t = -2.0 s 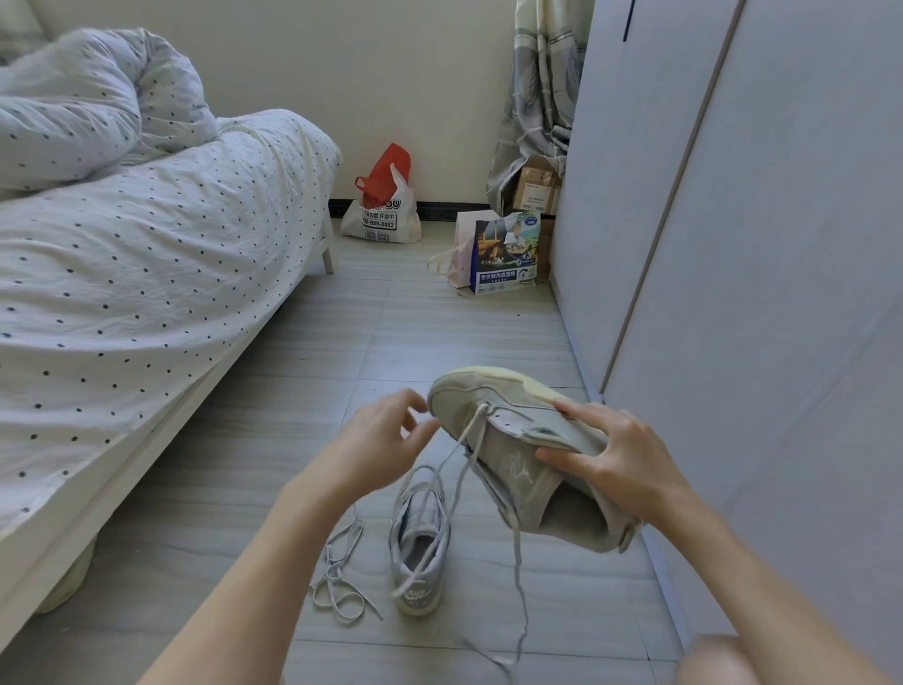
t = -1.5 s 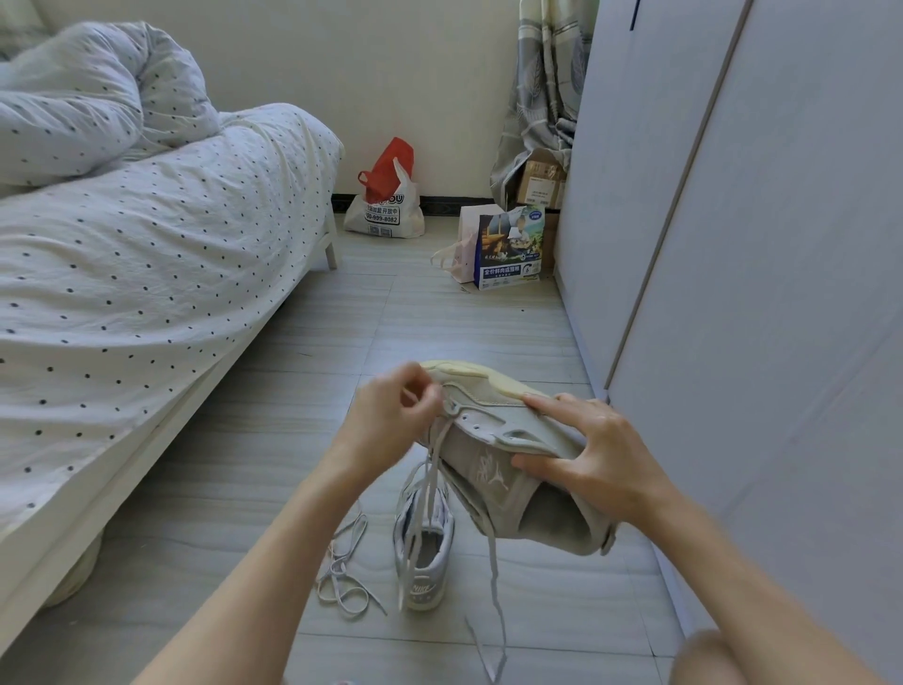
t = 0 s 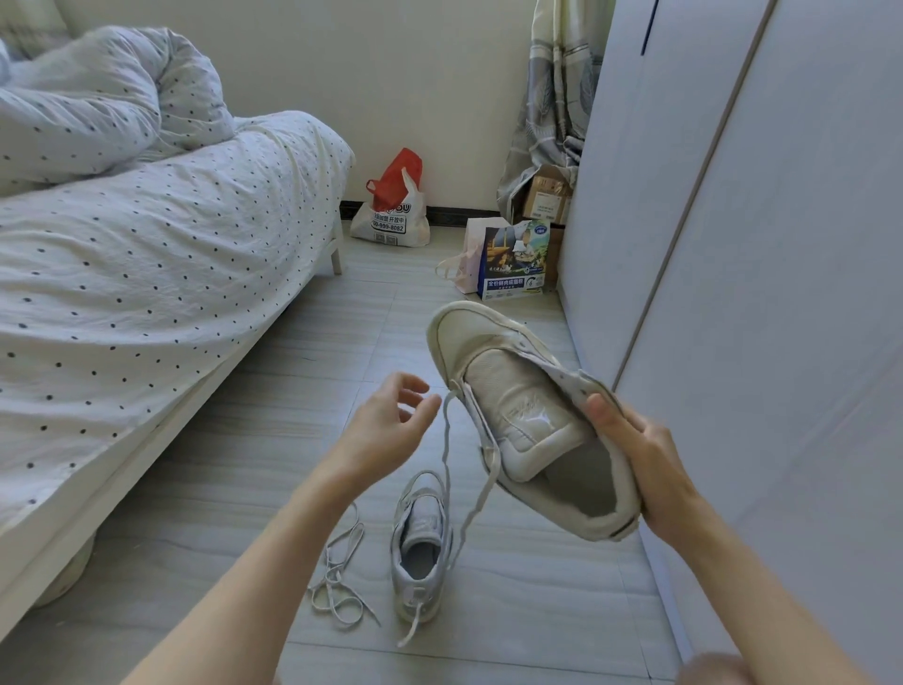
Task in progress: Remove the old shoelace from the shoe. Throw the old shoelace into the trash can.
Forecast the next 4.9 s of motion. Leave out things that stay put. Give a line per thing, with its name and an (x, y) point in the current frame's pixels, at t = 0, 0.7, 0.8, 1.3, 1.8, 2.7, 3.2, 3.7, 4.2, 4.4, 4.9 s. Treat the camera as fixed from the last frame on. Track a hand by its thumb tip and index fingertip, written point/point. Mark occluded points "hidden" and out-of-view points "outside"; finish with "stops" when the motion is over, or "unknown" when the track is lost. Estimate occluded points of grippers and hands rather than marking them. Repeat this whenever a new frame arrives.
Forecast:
grey Nike sneaker: (533, 424) (592, 441) (600, 446) (545, 425) (570, 433) (531, 442) (553, 453) (540, 453) (501, 530) (490, 536) (485, 525)
old grey shoelace: (454, 473) (377, 393) (371, 423) (455, 423) (424, 387) (391, 471) (390, 481) (403, 464) (392, 575) (388, 604) (386, 629)
left hand: (440, 392)/(433, 388) (341, 335)/(343, 342) (355, 355)/(361, 364) (470, 394)/(467, 408) (353, 324)/(359, 342) (440, 400)/(453, 416) (413, 377)/(405, 404) (451, 364)/(449, 396) (382, 549)/(387, 561) (382, 583)/(387, 589) outside/(389, 623)
right hand: (578, 400)/(558, 395) (627, 389)/(615, 429) (632, 395)/(628, 436) (614, 399)/(568, 415) (606, 391)/(588, 419) (581, 390)/(541, 415) (586, 400)/(555, 433) (552, 416)/(555, 432) (512, 517)/(511, 527) (506, 548)/(502, 548) (441, 571)/(434, 537)

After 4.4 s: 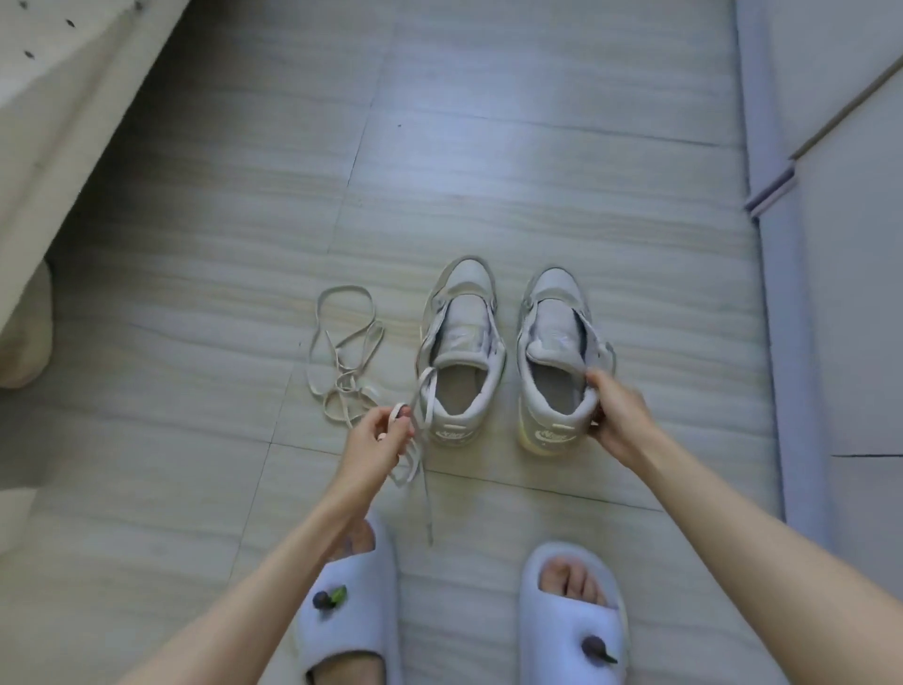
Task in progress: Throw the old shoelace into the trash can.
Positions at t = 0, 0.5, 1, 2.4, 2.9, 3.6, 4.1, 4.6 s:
old grey shoelace: (413, 438) (413, 446) (384, 463) (285, 422) (266, 387) (240, 420) (273, 440) (138, 396)
old grey shoelace: (346, 357) (346, 357) (346, 357) (352, 372) (357, 360) (368, 369) (358, 395) (330, 381)
left hand: (405, 413)/(412, 420) (430, 518)/(417, 440) (383, 469)/(371, 471) (265, 439)/(281, 430) (308, 468)/(295, 380) (227, 435)/(242, 416) (273, 443)/(271, 448) (151, 367)/(151, 402)
right hand: (580, 377)/(574, 376) (487, 412)/(479, 363) (454, 423)/(451, 400) (335, 373)/(324, 371) (333, 417)/(301, 348) (356, 362)/(351, 347) (384, 408)/(360, 398) (246, 331)/(277, 358)

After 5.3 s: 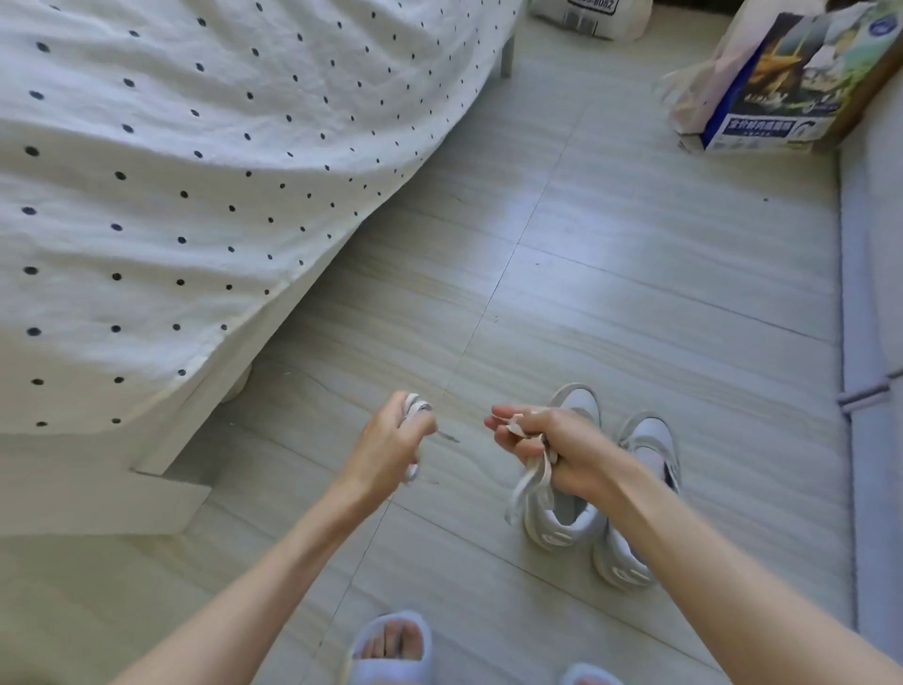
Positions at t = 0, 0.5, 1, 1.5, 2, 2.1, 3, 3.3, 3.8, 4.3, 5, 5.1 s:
old grey shoelace: (416, 424) (244, 232) hidden hidden hidden hidden hidden hidden hidden outside stops
old grey shoelace: (531, 463) (502, 434) hidden hidden hidden hidden hidden hidden hidden outside stops
right hand: (514, 433)/(497, 421) (311, 82)/(254, 121) unknown

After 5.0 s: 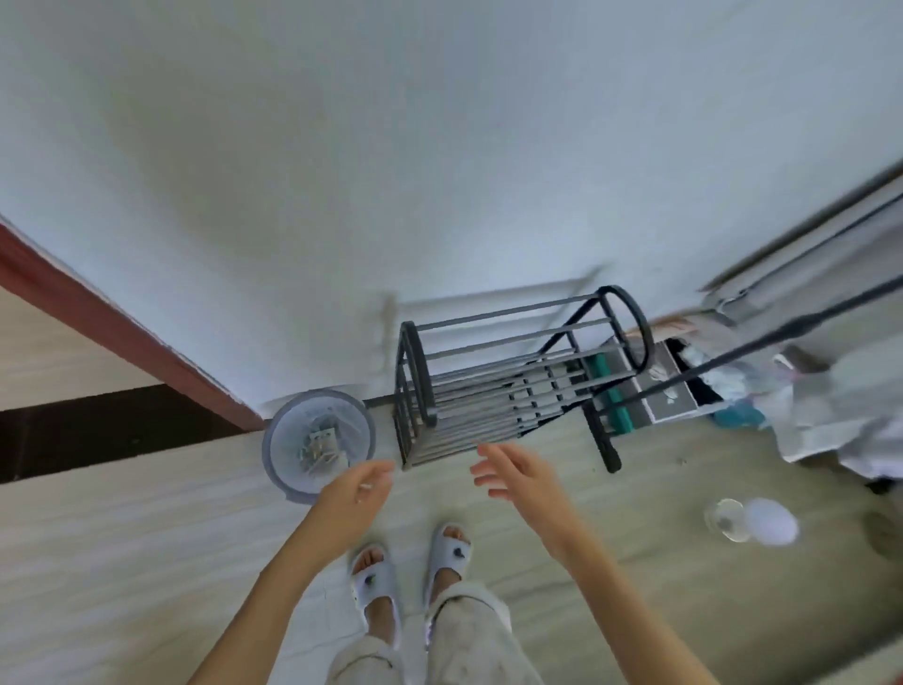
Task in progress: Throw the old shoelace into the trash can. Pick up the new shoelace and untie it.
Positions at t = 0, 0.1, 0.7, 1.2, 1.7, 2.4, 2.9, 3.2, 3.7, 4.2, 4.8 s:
bundled new cream shoelace: (663, 379) (663, 379) (663, 379) (663, 379) (663, 379) (663, 379) (667, 395) (741, 428) outside outside outside
left hand: (392, 472)/(400, 463) (435, 468)/(445, 461) (779, 484)/(782, 475) (794, 465)/(799, 463) (820, 397)/(813, 398) (681, 398)/(666, 381) (673, 393)/(666, 384) (716, 425)/(702, 424) outside outside outside
right hand: (483, 450)/(469, 456) (547, 473)/(531, 477) (876, 579)/(865, 573) (888, 523)/(877, 520) (863, 427)/(853, 425) (680, 403)/(676, 401) (674, 405)/(671, 408) (752, 434)/(750, 447) outside outside outside

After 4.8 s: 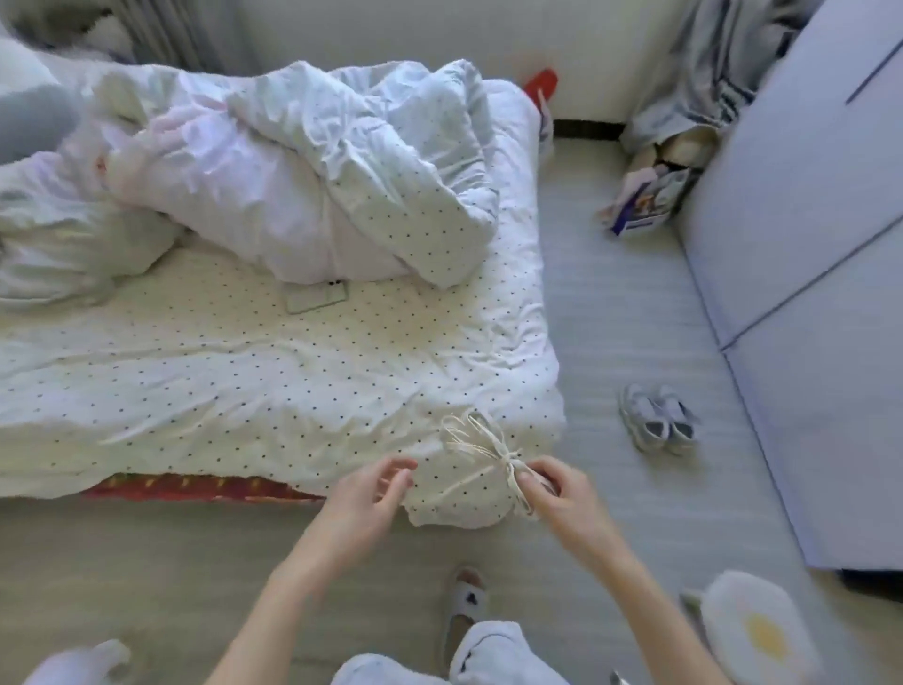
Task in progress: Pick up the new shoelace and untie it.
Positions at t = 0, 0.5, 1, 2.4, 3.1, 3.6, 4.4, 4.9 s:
bundled new cream shoelace: (490, 453) (763, 457) outside (790, 357) (774, 380) (840, 397) (794, 396) (793, 399)
left hand: (409, 467)/(423, 464) (649, 432)/(662, 437) (796, 364)/(793, 371) (748, 389)/(751, 388) (743, 380)/(744, 377) (813, 382)/(802, 377) (765, 388)/(768, 388) (765, 388)/(766, 388)
right hand: (514, 472)/(509, 483) (748, 487)/(736, 499) (894, 420)/(886, 432) (779, 371)/(777, 375) (754, 374)/(755, 377) (814, 385)/(819, 381) (769, 386)/(768, 385) (772, 391)/(759, 389)

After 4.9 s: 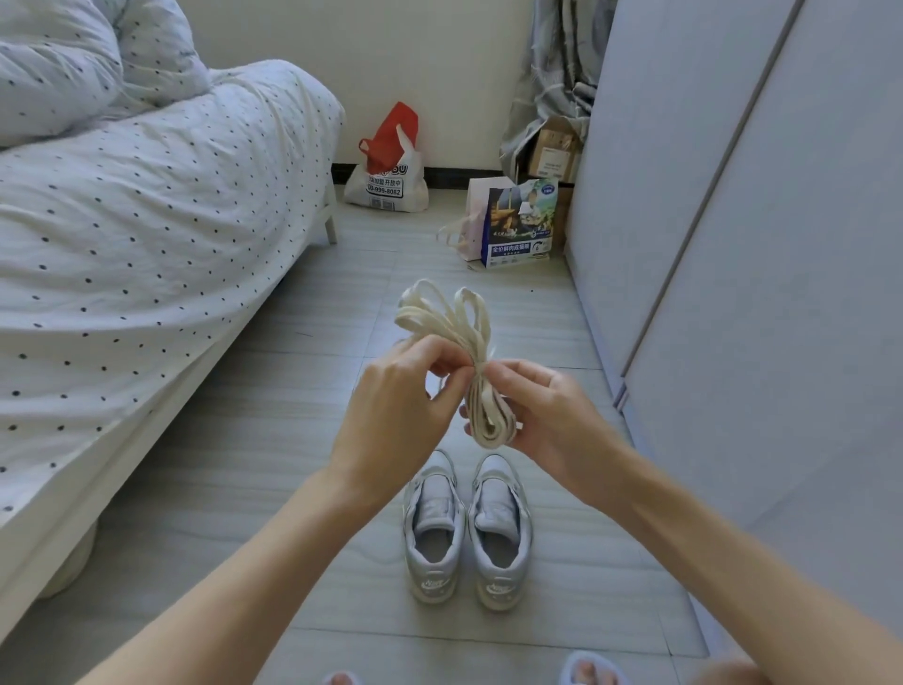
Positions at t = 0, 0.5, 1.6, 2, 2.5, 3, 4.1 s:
bundled new cream shoelace: (467, 360) (495, 368) (505, 402) (505, 386) (496, 395) (508, 405) (505, 402)
left hand: (469, 369)/(469, 367) (491, 374)/(488, 381) (496, 402)/(489, 406) (480, 384)/(491, 386) (478, 396)/(494, 399) (480, 395)/(495, 398) (500, 391)/(495, 392)
right hand: (480, 372)/(462, 377) (508, 382)/(497, 381) (501, 406)/(505, 406) (515, 387)/(499, 381) (498, 392)/(494, 392) (499, 390)/(506, 395) (505, 388)/(505, 393)

